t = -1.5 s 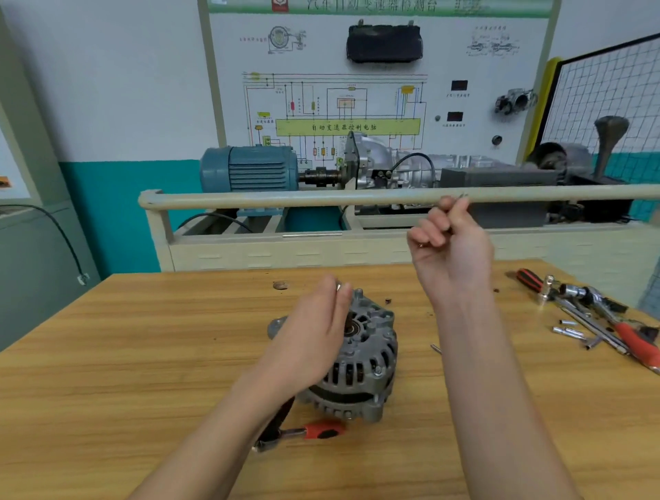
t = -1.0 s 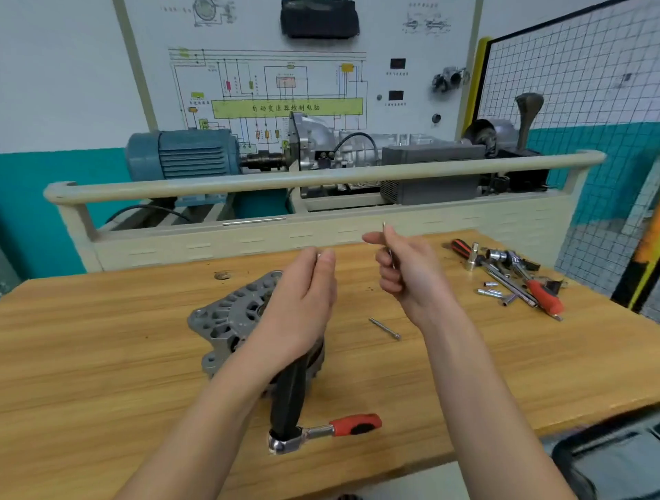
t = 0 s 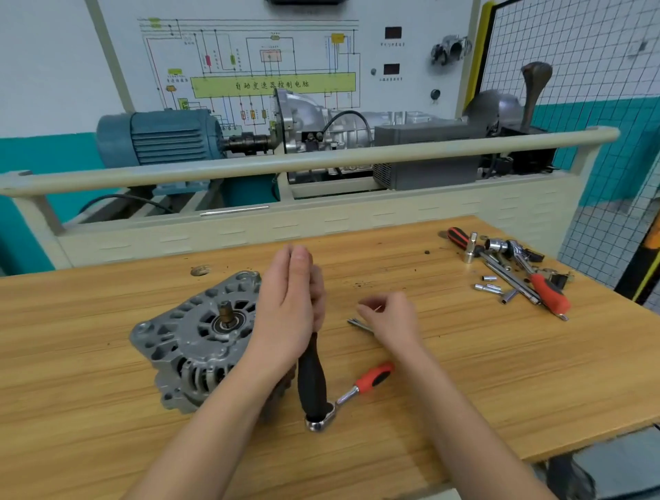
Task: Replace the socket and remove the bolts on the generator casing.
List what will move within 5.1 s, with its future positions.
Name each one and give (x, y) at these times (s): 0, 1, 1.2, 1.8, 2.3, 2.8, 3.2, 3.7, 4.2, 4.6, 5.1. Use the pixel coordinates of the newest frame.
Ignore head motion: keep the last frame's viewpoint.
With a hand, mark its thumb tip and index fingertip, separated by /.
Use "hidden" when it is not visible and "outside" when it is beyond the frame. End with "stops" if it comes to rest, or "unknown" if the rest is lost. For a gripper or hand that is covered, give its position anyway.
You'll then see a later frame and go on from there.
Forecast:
grey alternator: (211, 345) (211, 345) (211, 345) (235, 355) (235, 357) (226, 364) (228, 365) (228, 363) (221, 367) (228, 363) (228, 364)
red-handled ratchet with black socket driver: (311, 379) (179, 236) (210, 194) (244, 238) (229, 236) (207, 247) (200, 249) (213, 251) (206, 250) (196, 249) (187, 255)
left hand: (299, 241)/(310, 275) (187, 266)/(187, 257) (218, 271)/(237, 276) (239, 287)/(241, 291) (241, 290)/(246, 288) (230, 298)/(219, 327) (243, 299)/(218, 332) (246, 292)/(225, 326) (243, 295)/(251, 316) (247, 296)/(234, 322) (239, 302)/(229, 318)
right hand: (356, 305)/(359, 302) (165, 214)/(128, 215) (223, 129)/(156, 175) (241, 164)/(232, 225) (228, 163)/(216, 220) (174, 175)/(185, 233) (146, 195)/(184, 239) (161, 221)/(199, 248) (154, 228)/(198, 251) (139, 230)/(183, 256) (113, 194)/(143, 233)

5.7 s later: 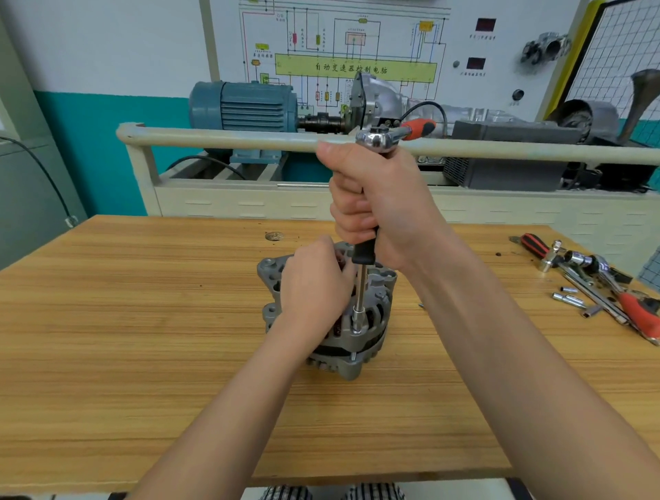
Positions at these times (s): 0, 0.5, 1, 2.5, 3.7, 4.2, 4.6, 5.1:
red-handled ratchet with black socket driver: (371, 204) (367, 204) (364, 200) (331, 199) (338, 199) (329, 197) (324, 195) (421, 191)
left hand: (343, 252)/(334, 261) (353, 248)/(335, 264) (356, 247)/(339, 251) (343, 245)/(317, 260) (356, 255)/(330, 259) unknown
right hand: (317, 149)/(368, 191) (315, 162)/(368, 189) (313, 159)/(363, 181) (285, 136)/(300, 179) (284, 159)/(337, 187) (273, 167)/(324, 185) (272, 143)/(315, 180) (380, 137)/(424, 177)

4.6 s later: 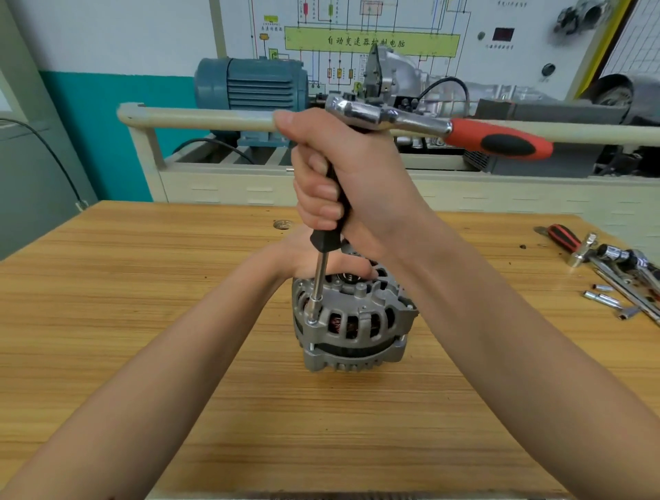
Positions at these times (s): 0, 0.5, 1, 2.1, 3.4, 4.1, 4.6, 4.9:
red-handled ratchet with black socket driver: (338, 188) (456, 184) (420, 197) (427, 196) (422, 192) (430, 195) (416, 196) (414, 196)
right hand: (277, 124)/(329, 170) (407, 117)/(464, 167) (372, 132)/(420, 173) (388, 152)/(429, 172) (376, 137)/(417, 167) (399, 145)/(431, 166) (364, 151)/(417, 172) (357, 150)/(413, 176)

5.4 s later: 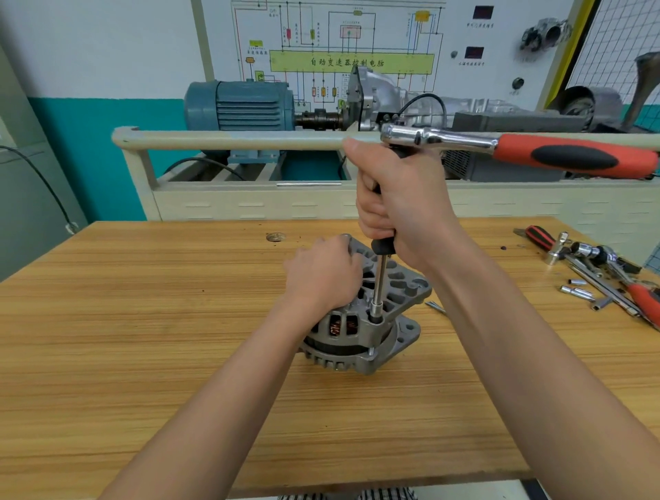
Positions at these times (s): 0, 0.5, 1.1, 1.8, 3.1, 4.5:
red-handled ratchet with black socket driver: (392, 201) (376, 211) (418, 198) (395, 200) stops
left hand: (353, 249)/(347, 268) (344, 258)/(340, 262) (348, 252)/(329, 251) (353, 251)/(346, 267) (348, 256)/(350, 261) (354, 258)/(356, 264)
right hand: (345, 146)/(384, 192) (306, 163)/(347, 215) (391, 156)/(418, 173) (351, 162)/(394, 182) (350, 162)/(390, 195) (354, 163)/(397, 196)

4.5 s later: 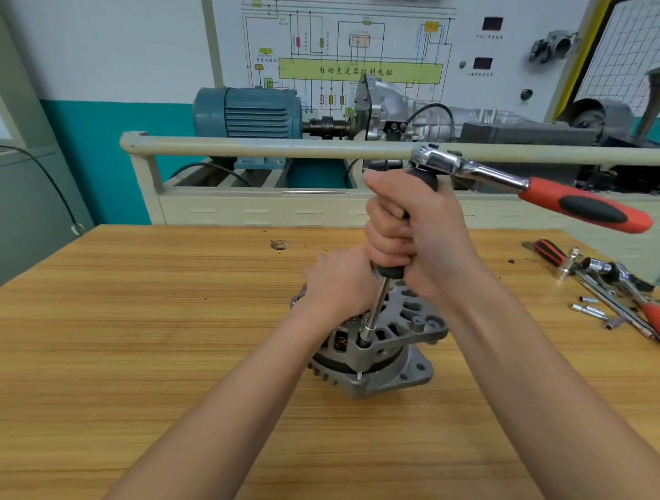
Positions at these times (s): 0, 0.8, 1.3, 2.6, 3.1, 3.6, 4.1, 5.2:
grey alternator: (367, 332) (361, 321) (362, 321) (360, 323) (359, 323) (362, 321) (351, 320) (344, 320)
red-handled ratchet with black socket driver: (407, 222) (466, 210) (459, 209) (437, 211) (430, 210) (437, 217) (489, 191) (482, 214)
left hand: (360, 272)/(363, 279) (361, 267)/(332, 270) (366, 268)/(328, 268) (357, 264)/(357, 263) (362, 265)/(364, 271) (369, 265)/(385, 249) (364, 259)/(316, 260) (365, 260)/(338, 268)
right hand: (364, 178)/(410, 215) (433, 175)/(458, 190) (432, 175)/(459, 191) (397, 179)/(415, 217) (390, 183)/(415, 212) (398, 173)/(432, 206) (449, 136)/(498, 182) (447, 167)/(479, 217)

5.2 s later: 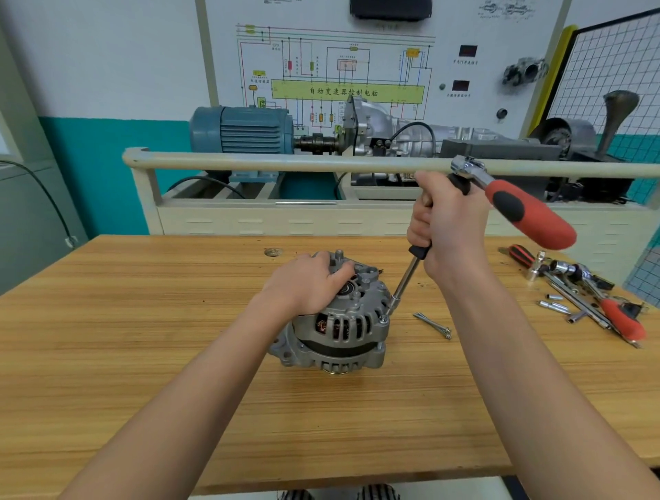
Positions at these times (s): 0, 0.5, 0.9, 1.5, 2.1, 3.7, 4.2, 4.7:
red-handled ratchet with black socket driver: (439, 214) (431, 218) (409, 215) (393, 216) (404, 219) (400, 219) (397, 220) (393, 221)
left hand: (350, 259)/(327, 269) (353, 260)/(331, 273) (362, 265)/(346, 273) (343, 275)/(343, 278) (340, 267)/(324, 264) (340, 264)/(324, 267) (341, 261)/(328, 264) (347, 261)/(338, 274)
right hand: (413, 177)/(434, 216) (409, 184)/(419, 201) (390, 195)/(407, 201) (366, 196)/(388, 209) (383, 190)/(400, 212) (364, 178)/(383, 205) unknown

